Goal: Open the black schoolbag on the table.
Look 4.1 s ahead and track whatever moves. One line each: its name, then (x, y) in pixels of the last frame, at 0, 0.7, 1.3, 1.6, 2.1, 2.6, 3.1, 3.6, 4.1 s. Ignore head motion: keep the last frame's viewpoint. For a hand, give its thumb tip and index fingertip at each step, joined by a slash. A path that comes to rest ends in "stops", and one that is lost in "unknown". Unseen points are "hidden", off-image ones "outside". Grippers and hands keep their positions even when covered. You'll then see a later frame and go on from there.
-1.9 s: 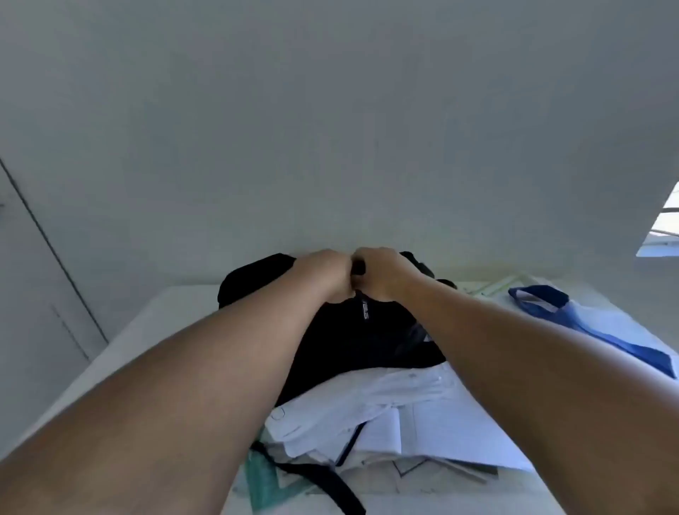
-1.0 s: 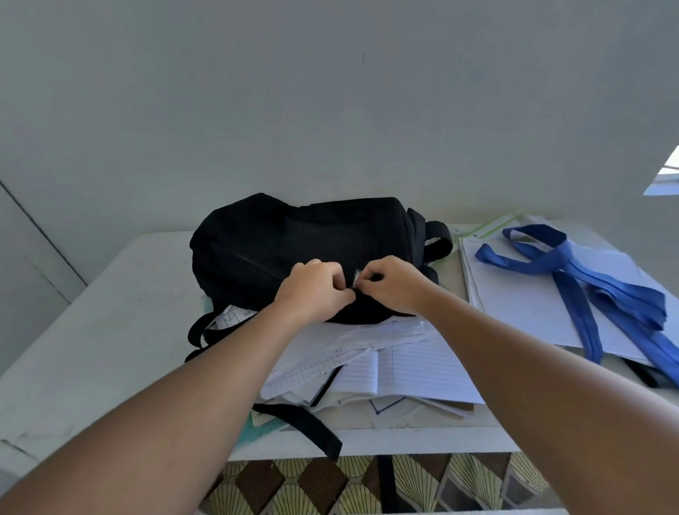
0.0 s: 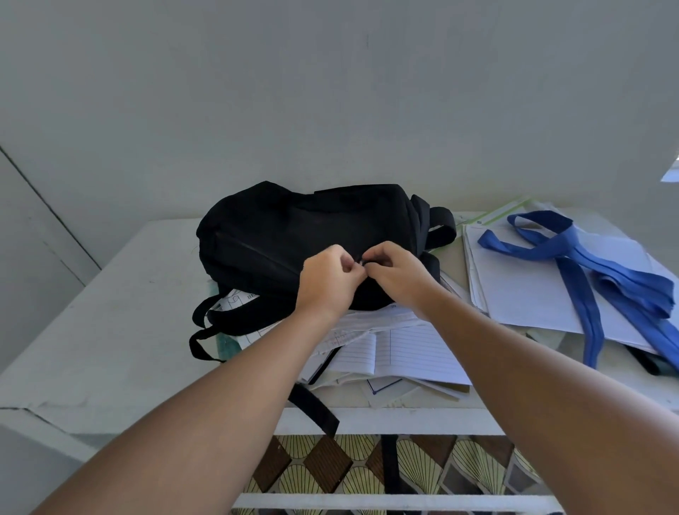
black schoolbag: (316, 238) (315, 238) (316, 238) (314, 238) (312, 238) (271, 239) (243, 258) (248, 289) (247, 274)
left hand: (359, 265)/(353, 269) (298, 265)/(296, 262) (217, 258)/(213, 259) (215, 254)/(208, 251) (317, 270)/(300, 294) (332, 267)/(316, 259) (291, 242)/(284, 252) (288, 229)/(290, 240) (327, 268)/(313, 251)
right hand: (369, 264)/(362, 258) (327, 278)/(331, 280) (313, 281)/(316, 282) (309, 276)/(317, 279) (394, 250)/(396, 237) (351, 214)/(375, 216) (308, 266)/(303, 272) (315, 243)/(314, 256) (314, 226)/(310, 217)

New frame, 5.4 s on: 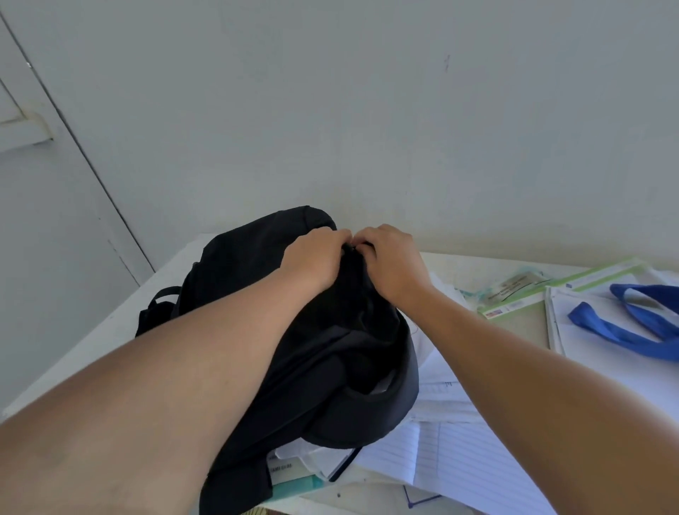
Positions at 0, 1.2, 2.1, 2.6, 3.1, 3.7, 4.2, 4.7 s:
black schoolbag: (297, 324) (293, 333) (275, 328) (272, 320) (273, 313) (275, 313) (276, 310) (290, 310)
left hand: (335, 249)/(348, 245) (337, 267)/(354, 276) (356, 277)/(344, 295) (302, 363)/(323, 379) (292, 374)/(302, 404) (184, 413)/(175, 448) (160, 401)/(162, 426) (149, 311)/(148, 330)
right hand: (365, 242)/(352, 245) (396, 294)/(380, 296) (341, 367)/(360, 340) (333, 373)/(327, 361) (322, 361)/(317, 349) (296, 372)/(282, 364) (225, 405)/(212, 399) (244, 410)/(231, 404)

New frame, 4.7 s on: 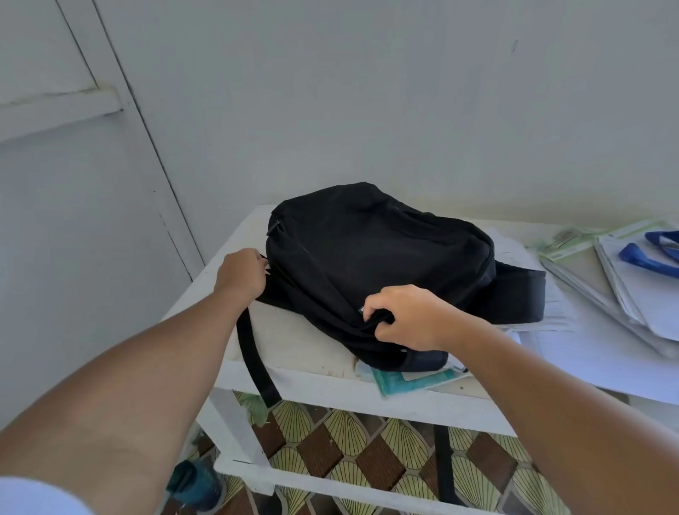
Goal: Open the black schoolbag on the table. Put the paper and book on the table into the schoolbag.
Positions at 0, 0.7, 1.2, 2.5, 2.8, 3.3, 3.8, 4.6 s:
black schoolbag: (377, 260) (392, 258) (414, 243) (408, 274) (468, 278) (536, 252) stops
stack of white paper: (650, 292) (650, 292) (650, 292) (650, 292) (650, 292) (650, 292) (664, 304) (610, 279)
blue fabric strap: (656, 255) (656, 255) (656, 255) (656, 255) (656, 255) outside outside outside
left hand: (257, 260)/(259, 275) (404, 329)/(385, 309) (393, 265)/(380, 263) (281, 202)/(254, 202) (469, 192)/(455, 204) (635, 266)/(618, 266) outside/(614, 275) (618, 246)/(605, 248)
right hand: (379, 325)/(364, 322) (430, 251)/(449, 246) (465, 224)/(489, 185) (399, 221)/(411, 206) (528, 195)/(525, 183) (673, 253)/(660, 244) outside/(678, 284) outside

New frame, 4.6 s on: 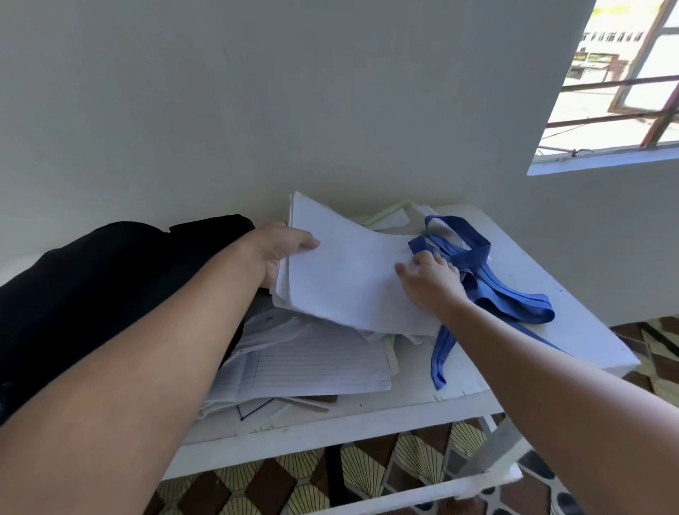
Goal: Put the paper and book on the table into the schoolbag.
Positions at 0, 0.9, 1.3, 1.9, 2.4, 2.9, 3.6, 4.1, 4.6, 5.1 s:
stack of white paper: (359, 271) (329, 234) (362, 213) (368, 181) (382, 184) (442, 207) (427, 221) (423, 208) (427, 215) (386, 278)
blue fabric strap: (483, 281) (510, 282) stops
clear folder with green spine: (377, 223) (377, 223) (377, 223) (377, 223) (377, 223) (377, 223) (350, 284) (340, 278) (346, 285) (330, 247)
left hand: (318, 249)/(317, 251) (283, 226)/(279, 210) (272, 188)/(241, 198) (321, 182)/(325, 183) (343, 191)/(320, 191) (321, 235)/(322, 228) (305, 285)/(292, 245) (397, 298)/(385, 304) (326, 238)/(327, 238) (330, 199)/(328, 204)
right hand: (404, 264)/(414, 266) (410, 189)/(367, 213) (387, 200)/(394, 186) (403, 195)/(404, 171) (408, 209)/(413, 203) (444, 222)/(456, 227) (428, 241)/(435, 239) (420, 231)/(423, 232) (422, 239)/(427, 241) (405, 280)/(413, 269)

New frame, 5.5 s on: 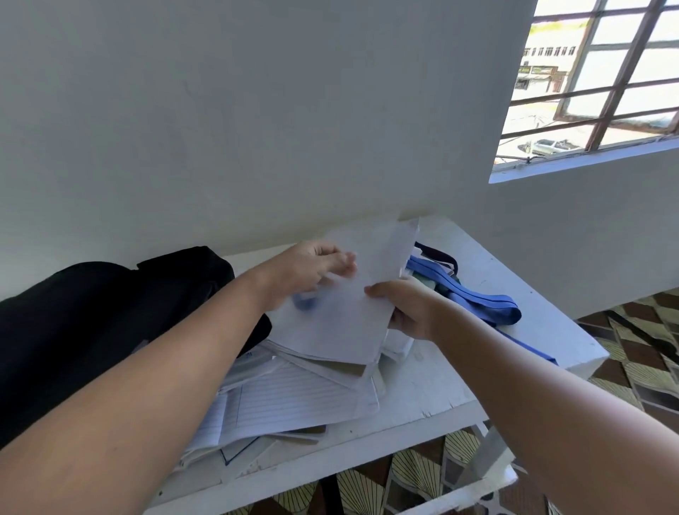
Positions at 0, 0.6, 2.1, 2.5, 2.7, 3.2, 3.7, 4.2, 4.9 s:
stack of white paper: (345, 297) (339, 292) (325, 305) (325, 305) (327, 303) (317, 299) (320, 294) (333, 306) (322, 298)
blue fabric strap: (467, 297) (467, 297) (474, 296) (480, 247) (466, 244) (466, 247) (474, 235) (459, 255) (475, 289)
clear folder with green spine: (324, 297) (330, 291) (307, 298) (307, 298) (312, 299) (303, 300) (306, 298) (318, 305) (308, 299)
left hand: (353, 254)/(350, 273) (308, 289)/(296, 284) (414, 250)/(410, 246) (449, 230)/(451, 233) (426, 260)/(413, 231) (388, 282)/(381, 255) (411, 221)/(417, 230) (418, 320)/(403, 261) (413, 277)/(411, 266)
right hand: (368, 295)/(365, 286) (387, 271)/(369, 276) (426, 239)/(426, 233) (424, 250)/(421, 231) (426, 251)/(421, 248) (445, 253)/(444, 243) (444, 246)/(438, 251) (431, 253)/(428, 256) (441, 253)/(434, 266)

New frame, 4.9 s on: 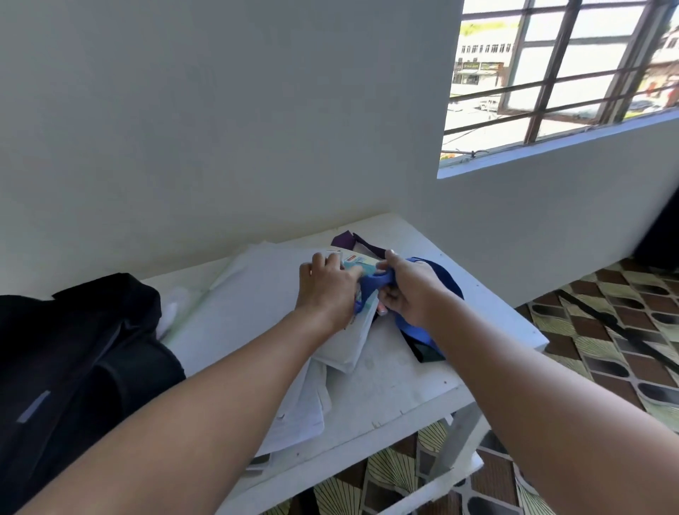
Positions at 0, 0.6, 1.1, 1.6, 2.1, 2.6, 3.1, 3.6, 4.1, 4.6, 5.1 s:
stack of white paper: (255, 319) (255, 319) (255, 319) (255, 319) (256, 335) (240, 333) (240, 277) (213, 234) (257, 195) (137, 261) (91, 348)
blue fabric strap: (403, 297) (419, 312) (406, 294) (406, 290) (387, 316) stops
clear folder with green spine: (242, 321) (242, 321) (242, 321) (242, 321) (248, 336) (232, 332) (230, 274) (206, 243) (248, 190) (132, 251) (88, 340)
left hand: (357, 283)/(356, 271) (360, 265)/(351, 266) (372, 292)/(362, 255) (396, 247)/(396, 231) (233, 284)/(198, 275) (226, 288)/(201, 282) (218, 270)/(221, 244) (213, 270)/(204, 254) (233, 261)/(245, 257) (87, 248)/(86, 227) (13, 307)/outside
right hand: (384, 255)/(378, 270) (378, 300)/(399, 329) (393, 247)/(383, 257) (407, 280)/(402, 281) (307, 291)/(337, 276) (302, 292)/(337, 249) (291, 252)/(321, 255) (265, 267)/(281, 265) (281, 233)/(293, 232) (295, 222)/(322, 224) (198, 295)/(212, 287)

